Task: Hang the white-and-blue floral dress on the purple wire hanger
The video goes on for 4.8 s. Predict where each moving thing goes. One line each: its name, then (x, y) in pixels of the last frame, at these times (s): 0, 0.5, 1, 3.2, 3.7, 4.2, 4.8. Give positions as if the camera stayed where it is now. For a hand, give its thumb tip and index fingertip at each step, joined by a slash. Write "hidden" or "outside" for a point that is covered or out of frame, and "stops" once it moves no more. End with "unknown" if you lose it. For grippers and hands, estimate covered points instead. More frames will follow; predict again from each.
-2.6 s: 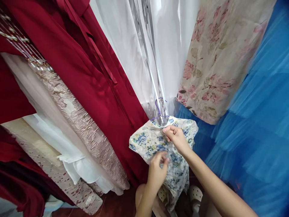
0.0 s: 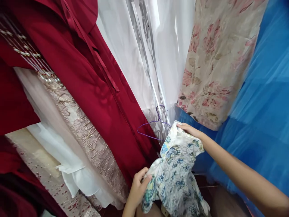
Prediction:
white-and-blue floral dress: (175, 172) (173, 157) (176, 153) hidden (173, 162) (167, 161) (176, 156)
purple wire hanger: (158, 128) (158, 128) (158, 128) hidden (171, 120) stops
left hand: (152, 174)/(150, 180) (138, 136)/(138, 135) (142, 128)/(141, 128) unknown

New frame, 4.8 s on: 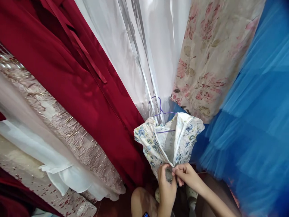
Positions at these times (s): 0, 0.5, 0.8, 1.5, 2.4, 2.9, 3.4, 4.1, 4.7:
white-and-blue floral dress: (168, 151) (172, 152) (168, 149) (173, 152) (173, 153) (172, 154) (170, 146) (185, 156) (180, 184)
left hand: (171, 172)/(168, 167) (171, 175)/(177, 176) (178, 188)/(182, 189) (166, 142)/(165, 141) (169, 148)/(170, 148) (162, 130)/(164, 126) (132, 120)/(133, 120) (168, 145)/(171, 147) (178, 160)/(182, 163)
right hand: (172, 169)/(174, 178) (168, 137)/(167, 144) (164, 118)/(162, 124) (164, 140)/(165, 147) (163, 123)/(163, 131) (166, 130)/(166, 136) (169, 146)/(170, 152) (199, 156)/(198, 163) (190, 195)/(177, 181)

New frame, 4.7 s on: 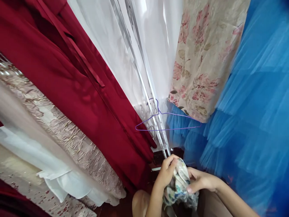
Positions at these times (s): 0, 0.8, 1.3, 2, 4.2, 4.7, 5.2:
white-and-blue floral dress: (180, 184) (195, 191) (167, 162) (163, 154) (183, 171) (153, 161) (165, 163)
left hand: (177, 160)/(181, 163) (156, 193)/(161, 197) (127, 146)/(130, 148) (133, 128)/(136, 130) (161, 166)/(162, 167) unknown
right hand: (189, 194)/(176, 181) (207, 173)/(200, 164) (177, 149)/(177, 149) (177, 142)/(169, 138) (181, 147)/(174, 149) (177, 148)/(171, 149) (180, 148)/(175, 150)

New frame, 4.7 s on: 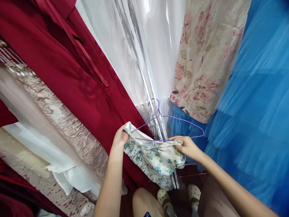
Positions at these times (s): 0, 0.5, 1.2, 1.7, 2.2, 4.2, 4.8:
white-and-blue floral dress: (154, 158) (165, 161) (184, 157) (183, 155) (174, 153) hidden (159, 163)
purple wire hanger: (163, 128) (163, 128) (163, 128) (163, 128) (163, 128) hidden (158, 123)
right hand: (177, 146)/(172, 148) (180, 146)/(176, 149) (212, 128)/(207, 130) unknown

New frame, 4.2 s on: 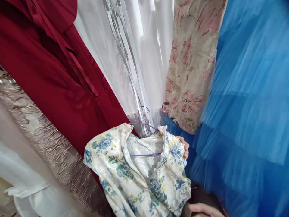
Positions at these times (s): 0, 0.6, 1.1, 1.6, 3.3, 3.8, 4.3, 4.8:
white-and-blue floral dress: hidden (147, 181) (147, 176) (149, 166) (164, 173) (170, 201) (176, 174) (158, 171)

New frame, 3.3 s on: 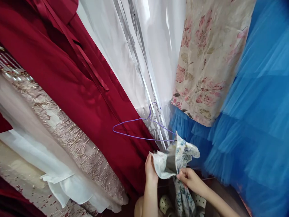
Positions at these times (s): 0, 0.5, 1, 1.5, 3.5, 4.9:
white-and-blue floral dress: (178, 164) (189, 191) (194, 166) (173, 162) hidden hidden
right hand: (176, 175)/(182, 181) (184, 179)/(183, 185) (181, 123)/(182, 127) (174, 129)/(168, 125) (185, 210)/(163, 186) unknown

